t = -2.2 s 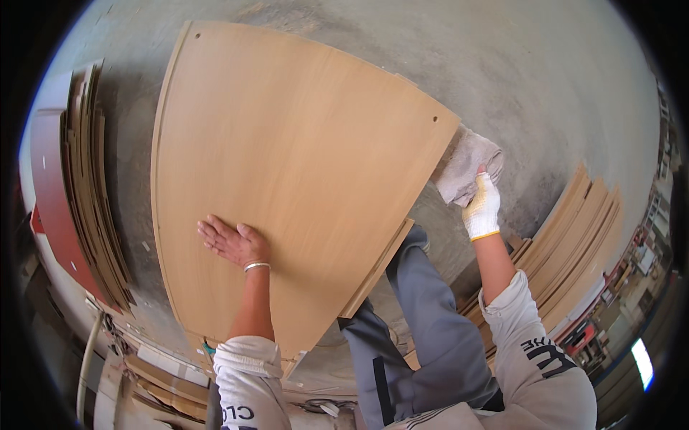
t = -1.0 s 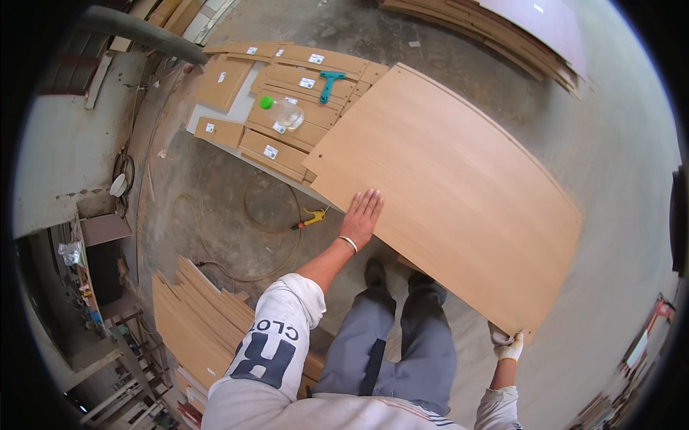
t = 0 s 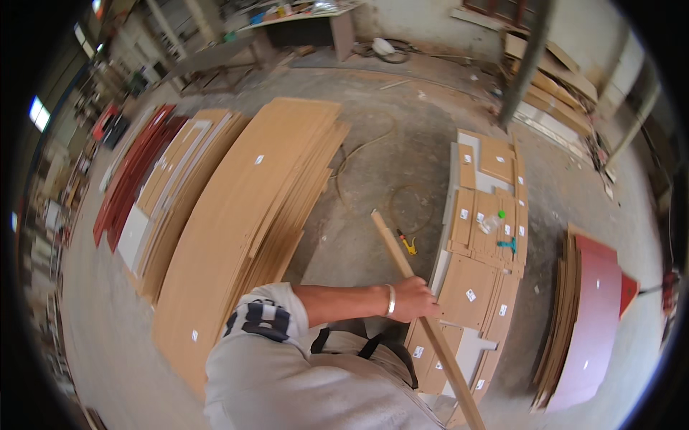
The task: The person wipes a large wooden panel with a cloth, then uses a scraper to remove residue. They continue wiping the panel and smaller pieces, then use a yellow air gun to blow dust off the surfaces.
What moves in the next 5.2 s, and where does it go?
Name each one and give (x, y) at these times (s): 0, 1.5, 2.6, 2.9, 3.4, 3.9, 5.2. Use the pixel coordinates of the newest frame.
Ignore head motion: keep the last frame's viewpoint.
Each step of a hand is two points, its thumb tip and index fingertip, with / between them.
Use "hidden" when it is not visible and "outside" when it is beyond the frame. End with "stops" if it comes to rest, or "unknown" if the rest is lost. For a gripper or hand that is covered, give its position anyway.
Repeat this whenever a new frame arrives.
large wooden panel: (433, 328) (187, 257) (207, 208) (193, 219) (228, 187) (249, 172) (266, 205)
grayish wiping cloth: hidden (261, 161) (252, 196) (253, 180) (283, 132) (297, 118) (316, 130)
left hand: (420, 312)/(427, 310) (133, 337)/(133, 335) (164, 256)/(169, 255) (166, 267)/(171, 265) (176, 275)/(181, 271) (195, 263)/(199, 260) (222, 271)/(212, 279)
right hand: outside/(503, 427) (257, 144)/(261, 144) (254, 185)/(255, 184) (256, 168)/(256, 168) (285, 121)/(286, 123) (291, 110)/(298, 114) (308, 131)/(312, 128)

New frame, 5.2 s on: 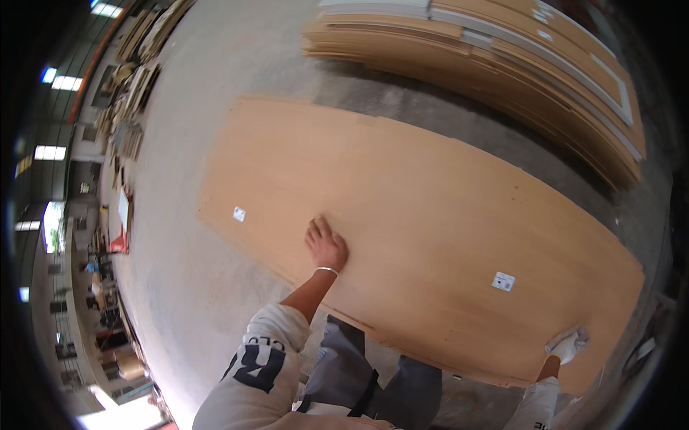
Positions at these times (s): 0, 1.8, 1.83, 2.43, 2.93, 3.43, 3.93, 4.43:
large wooden panel: (474, 258) (526, 280) (525, 280) (516, 274) (538, 295) (525, 289) stops
grayish wiping cloth: (567, 340) (593, 340) (594, 340) (599, 334) (545, 349) (333, 397) (298, 361) (417, 367)
left hand: (331, 236)/(313, 217) (423, 265)/(405, 248) (423, 265)/(405, 249) (431, 274)/(410, 256) (444, 270)/(421, 250) (402, 321)/(413, 301) (407, 321)/(418, 301) (397, 332)/(412, 313)
right hand: (572, 327)/(576, 326) (601, 335)/(606, 338) (601, 335)/(605, 338) (605, 329)/(606, 334) (554, 345)/(558, 348) (346, 410)/(348, 399) (308, 375)/(312, 368) (422, 381)/(434, 373)

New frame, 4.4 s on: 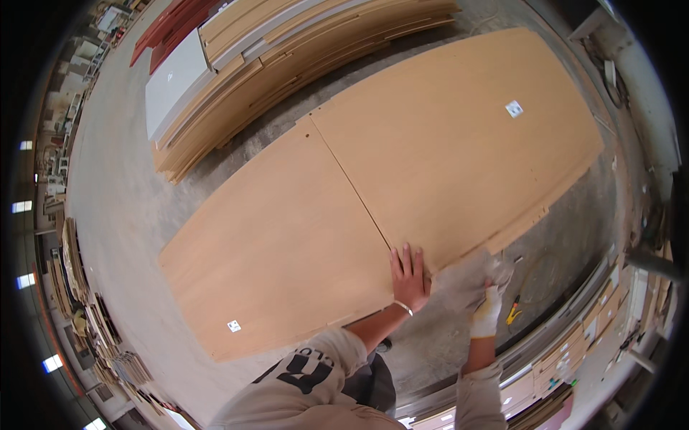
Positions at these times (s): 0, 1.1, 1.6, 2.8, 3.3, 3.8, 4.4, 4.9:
grayish wiping cloth: (470, 279) (450, 211) (443, 344) (427, 393) (470, 339) (490, 347) (503, 282) hidden
yellow air gun with hose: (512, 313) (512, 313) (512, 313) (512, 313) (512, 313) (508, 317) (536, 349) (510, 396)
left hand: (424, 273)/(416, 248) (348, 176)/(337, 157) (388, 348)/(397, 336) (468, 386)/(472, 373) (510, 301)/(512, 299) (506, 292)/(509, 290) (543, 320)/(546, 320) (522, 373)/(526, 374)
right hand: (485, 284)/(489, 269) (452, 206)/(448, 203) (439, 348)/(436, 347) (425, 402)/(424, 398) (472, 342)/(465, 340) (483, 347)/(482, 345) (493, 277)/(492, 276) (516, 359)/(516, 363)

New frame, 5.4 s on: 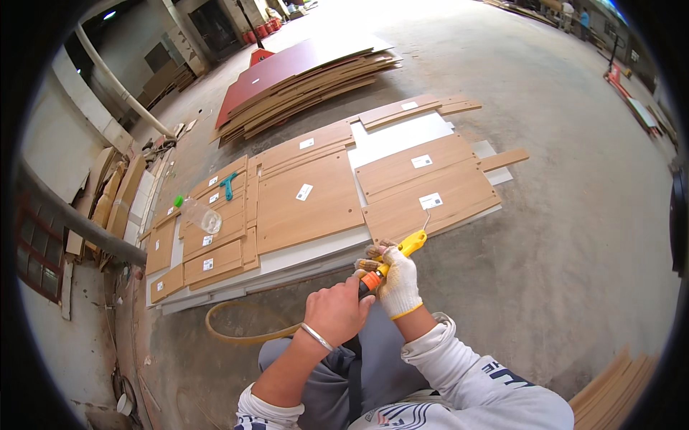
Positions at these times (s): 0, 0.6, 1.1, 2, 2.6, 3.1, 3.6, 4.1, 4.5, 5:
yellow air gun with hose: (403, 248) (363, 269) (479, 278) (473, 283) (467, 286) (462, 258) (446, 288) (504, 284) (464, 313) (472, 325)
narrow wooden panel with label: (431, 206) (431, 206) (431, 206) (436, 215) (447, 203) (423, 181) (410, 183) (422, 196) (430, 195) (412, 168)
narrow wooden panel with label: (415, 166) (415, 166) (415, 166) (415, 166) (415, 166) (415, 166) (415, 166) (415, 166) (415, 166) (410, 184)
left hand: (368, 300)/(354, 290) (321, 283)/(306, 292) (377, 269)/(372, 267) (414, 230)/(418, 236) (430, 214)/(426, 198) (400, 207)/(389, 183) (374, 211)/(370, 200) (371, 238)/(376, 221) (389, 228)/(386, 214) (362, 168)/(346, 166)
right hand: (383, 249)/(382, 245) (346, 274)/(346, 263) (473, 273)/(464, 265) (511, 262)/(504, 262) (460, 304)/(452, 301) (452, 269)/(444, 278) (441, 300)/(434, 307) (493, 286)/(480, 290) (457, 322)/(446, 324) (459, 331)/(444, 329)

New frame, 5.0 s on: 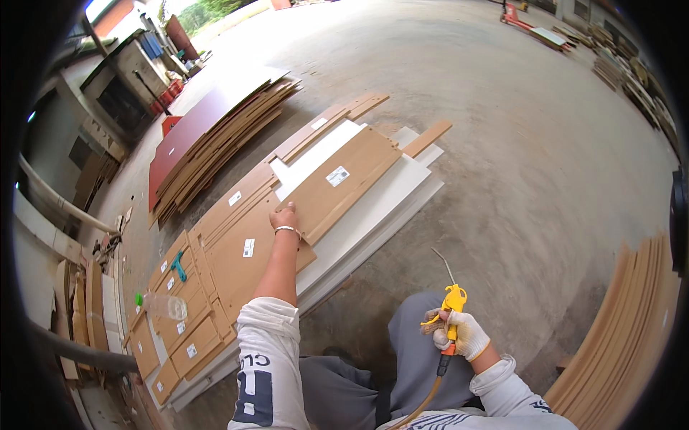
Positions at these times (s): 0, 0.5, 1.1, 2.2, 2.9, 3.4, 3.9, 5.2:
yellow air gun with hose: (453, 303) (435, 306) (423, 291) (432, 294) (375, 334) (367, 340) (353, 347) (365, 349)
narrow wooden panel with label: (339, 184) (349, 180) (363, 213) (381, 196) stops
narrow wooden panel with label: (339, 202) (345, 218) hidden hidden hidden hidden hidden hidden
squarish wooden panel with label: (245, 255) (245, 255) (245, 255) (245, 255) (284, 270) (296, 262) (210, 258) (216, 239)
left hand: (294, 202)/(279, 206) (339, 205)/(312, 192) (361, 254)/(335, 249) (349, 226)/(332, 219) (297, 299)/(275, 288) (277, 317)/(276, 320) (175, 271)/(163, 276) (183, 253)/(183, 243)
right hand: (444, 313)/(430, 317) (425, 318)/(411, 320) (416, 305)/(402, 306) (423, 307)/(410, 309) (371, 351)/(367, 358) (362, 362)/(357, 367) (345, 371)/(345, 373) (360, 370)/(351, 372)

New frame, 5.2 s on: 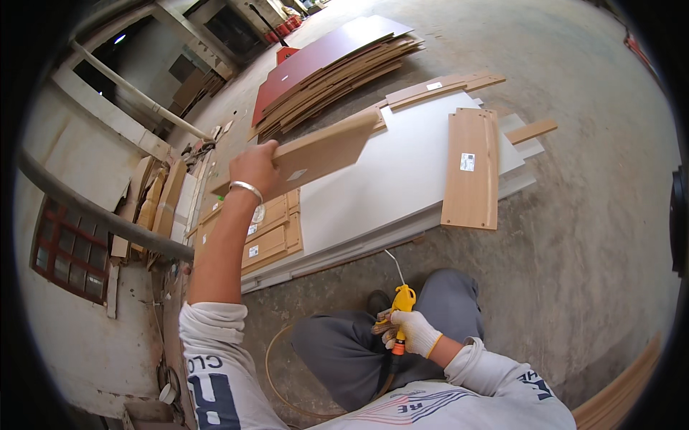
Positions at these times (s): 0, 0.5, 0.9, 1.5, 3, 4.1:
yellow air gun with hose: (404, 301) (417, 301) (415, 298) (395, 302) (396, 286) (403, 290)
squarish wooden panel with label: (310, 159) (320, 159) (327, 171) (314, 167) (373, 204) (373, 204)
narrow wooden panel with label: (347, 130) (347, 130) (347, 130) (347, 130) (349, 136) (341, 243)
left hand: (276, 164)/(278, 156) (355, 171)/(350, 170) (321, 162)/(320, 162) (280, 173)/(271, 163) (332, 159)/(328, 153) (336, 265)/(318, 263)
right hand: (390, 319)/(382, 317) (402, 317)/(393, 314) (395, 314)/(390, 313) (381, 319)/(373, 317) (379, 297)/(372, 299) (384, 306)/(383, 308)

